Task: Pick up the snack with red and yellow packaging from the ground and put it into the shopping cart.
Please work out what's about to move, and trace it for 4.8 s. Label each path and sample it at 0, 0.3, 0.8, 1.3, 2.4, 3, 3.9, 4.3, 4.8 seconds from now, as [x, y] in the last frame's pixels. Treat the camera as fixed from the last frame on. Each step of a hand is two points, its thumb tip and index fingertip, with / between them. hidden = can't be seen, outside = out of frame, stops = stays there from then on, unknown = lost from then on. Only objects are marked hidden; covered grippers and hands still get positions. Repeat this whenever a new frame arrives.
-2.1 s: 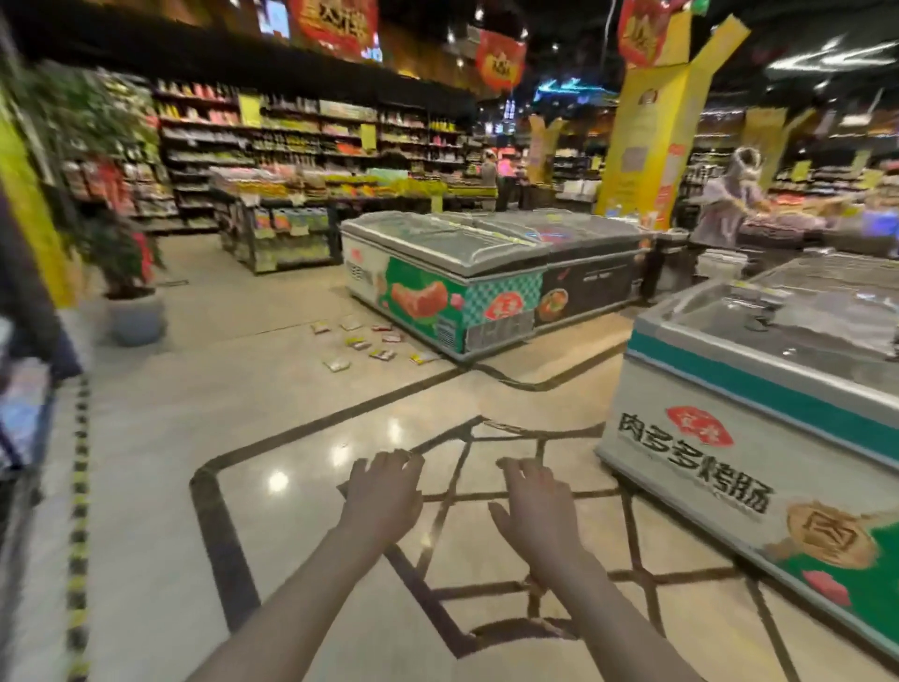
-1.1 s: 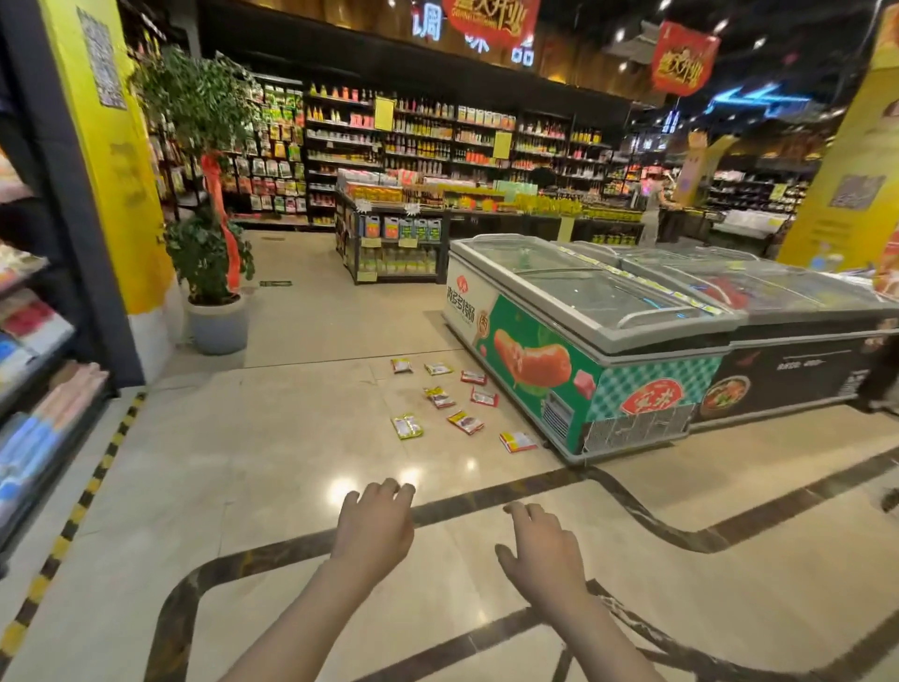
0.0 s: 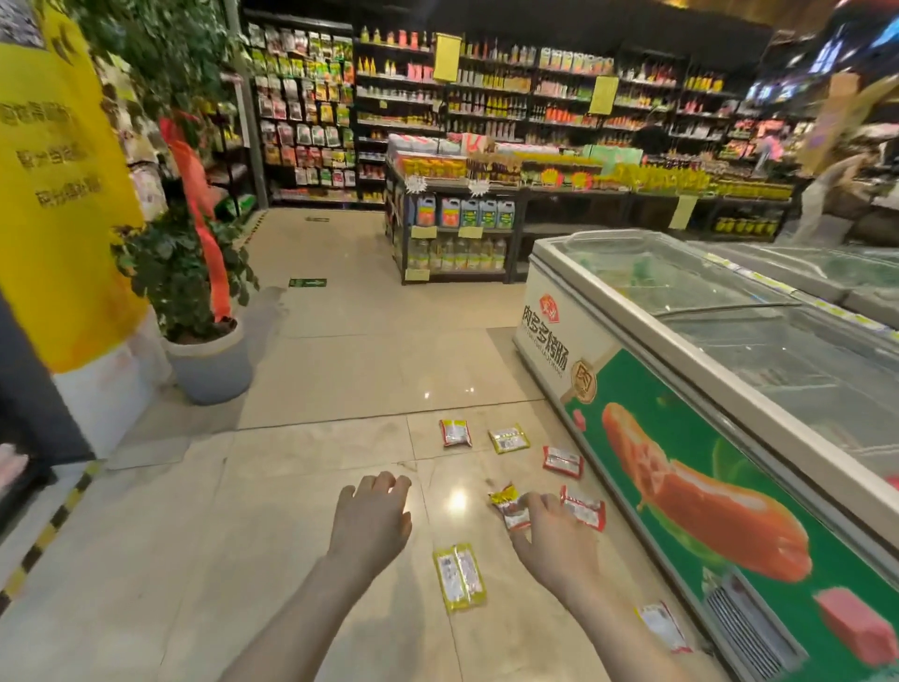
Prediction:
red, yellow and white noodle packet: [455, 433] [455, 433] [455, 433] [455, 433] [466, 435] [469, 431] [503, 290] [491, 255] [314, 334]
yellow noodle packet: [508, 439] [508, 439] [508, 439] [508, 439] [507, 439] [508, 433] [533, 303] [499, 278] [157, 336]
left hand: [394, 577]/[397, 527] [419, 396]/[419, 381] [434, 343]/[442, 331] [443, 342]/[458, 339] [456, 435]/[467, 428] [474, 428]/[470, 424] [503, 292]/[508, 294] [501, 260]/[506, 254] [323, 327]/[330, 330]
right hand: [511, 524]/[519, 496] [486, 409]/[494, 396] [488, 348]/[497, 346] [497, 350]/[504, 354] [504, 436]/[520, 448] [503, 432]/[509, 434] [530, 299]/[542, 303] [498, 280]/[508, 279] [148, 345]/[116, 340]

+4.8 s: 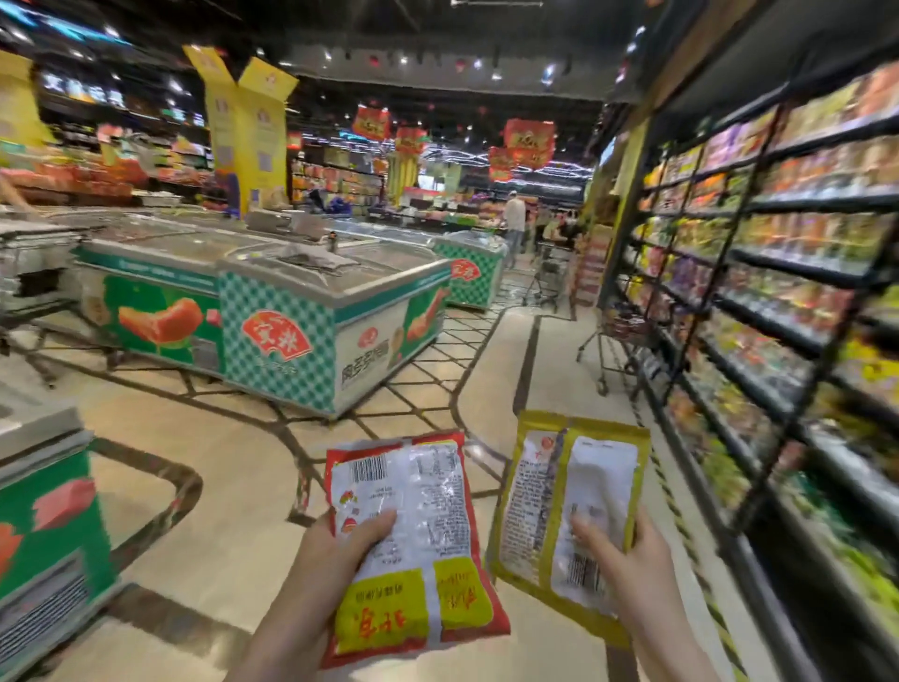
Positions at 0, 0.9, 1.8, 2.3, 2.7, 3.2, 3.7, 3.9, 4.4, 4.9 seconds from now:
red, yellow and white noodle packet: [407, 546] [626, 346] [636, 292] [641, 285] [641, 280] [636, 278] [632, 282] [626, 286] [617, 301] [616, 302]
yellow noodle packet: [569, 518] [699, 355] [672, 298] [672, 291] [669, 287] [657, 288] [645, 291] [637, 299] [628, 315] [628, 314]
left hand: [400, 521]/[398, 503] [621, 340]/[623, 337] [632, 292]/[632, 290] [638, 286]/[638, 284] [636, 283]/[636, 281] [635, 280]/[634, 281] [631, 285]/[626, 288] [625, 290]/[620, 296] [614, 308]/[606, 308] [611, 309]/[602, 308]
right hand: [569, 505]/[586, 483] [701, 356]/[709, 351] [673, 295]/[682, 297] [674, 291]/[678, 289] [669, 288]/[671, 287] [657, 289]/[660, 288] [644, 291]/[647, 294] [637, 300]/[639, 302] [631, 315]/[635, 317] [633, 313]/[637, 315]

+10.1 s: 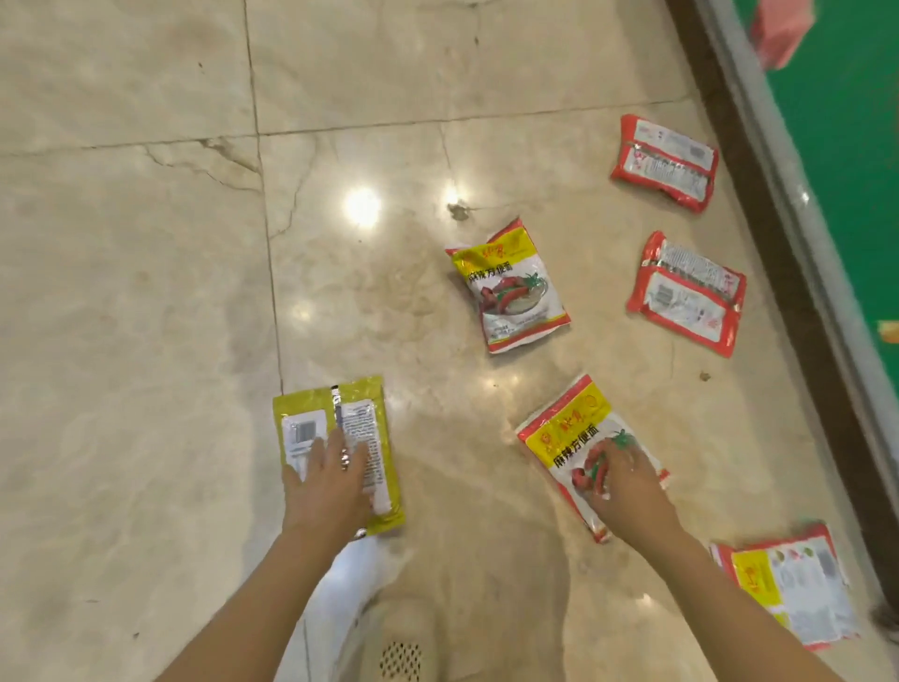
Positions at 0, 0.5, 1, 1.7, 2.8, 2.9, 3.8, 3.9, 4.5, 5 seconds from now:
yellow noodle packet: [339, 457] [412, 436] [421, 446] [255, 144] hidden hidden hidden hidden hidden hidden
red, yellow and white noodle packet: [591, 454] [512, 422] [513, 428] [843, 174] hidden hidden hidden hidden hidden hidden
left hand: [369, 490]/[357, 431] [422, 430]/[390, 392] [430, 435]/[400, 419] [249, 6]/outside unknown
right hand: [566, 484]/[588, 464] [526, 414]/[562, 390] [507, 422]/[513, 415] outside unknown

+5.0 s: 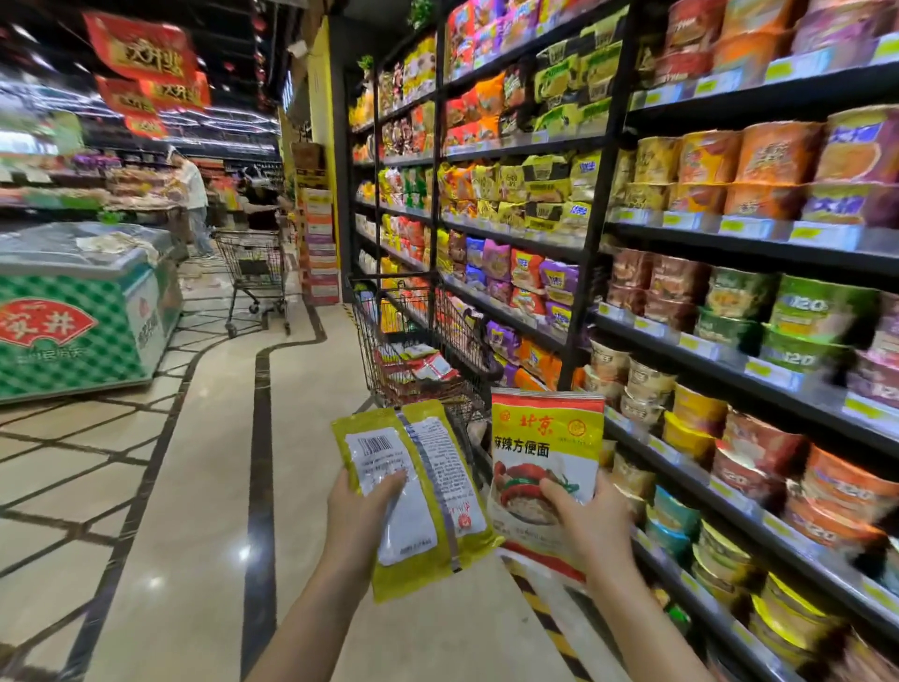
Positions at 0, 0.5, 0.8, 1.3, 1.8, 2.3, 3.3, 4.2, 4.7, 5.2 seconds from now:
yellow noodle packet: [414, 495] [414, 355] [428, 323] [437, 302] [411, 308] [397, 324] [400, 323] [425, 299] hidden hidden
red, yellow and white noodle packet: [544, 482] [496, 360] [488, 337] [479, 315] [440, 317] [418, 340] [417, 334] [442, 297] hidden hidden
left hand: [402, 475]/[392, 452] [405, 361]/[398, 353] [420, 334]/[415, 327] [430, 315]/[419, 318] [403, 323]/[394, 327] [390, 343]/[381, 344] [389, 341]/[381, 341] [384, 332]/[373, 331] [391, 443]/[369, 454] outside
right hand: [540, 477]/[554, 460] [495, 356]/[501, 347] [486, 336]/[490, 331] [477, 320]/[478, 316] [439, 320]/[441, 321] [417, 339]/[425, 343] [422, 334]/[426, 334] [399, 318]/[388, 316] [375, 417]/[354, 420] outside

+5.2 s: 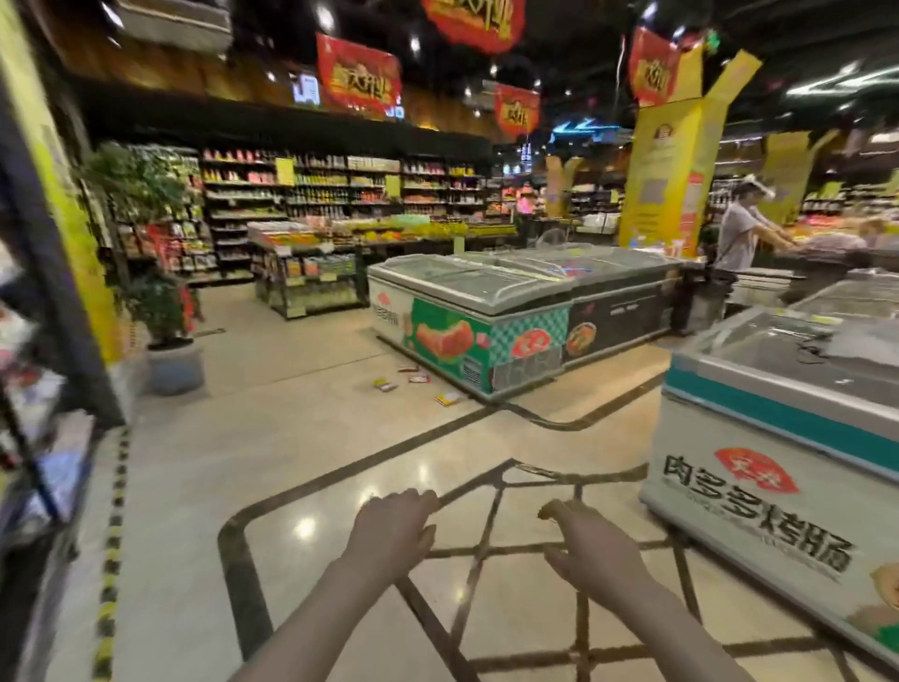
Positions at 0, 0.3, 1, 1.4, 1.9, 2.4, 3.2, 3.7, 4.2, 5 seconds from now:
red, yellow and white noodle packet: [384, 384] [384, 384] [384, 384] [384, 384] [384, 384] [384, 384] [384, 384] [385, 384] [387, 389] [375, 343]
red noodle packet with white label: [419, 378] [419, 378] [419, 378] [419, 378] [419, 378] [419, 378] [419, 378] [418, 378] [421, 388] [397, 342]
left hand: [438, 514]/[438, 493] [420, 404]/[416, 392] [397, 321]/[395, 317] [395, 303]/[392, 301] [387, 299]/[385, 299] [387, 301]/[386, 302] [381, 334]/[380, 337] [386, 377]/[376, 382] [387, 383]/[379, 384] [375, 336]/[372, 338]
right hand: [536, 532]/[533, 499] [488, 408]/[482, 394] [433, 321]/[433, 317] [421, 301]/[422, 299] [409, 296]/[409, 295] [407, 301]/[408, 302] [405, 329]/[406, 331] [412, 367]/[413, 366] [411, 376]/[418, 373] [394, 331]/[394, 330]

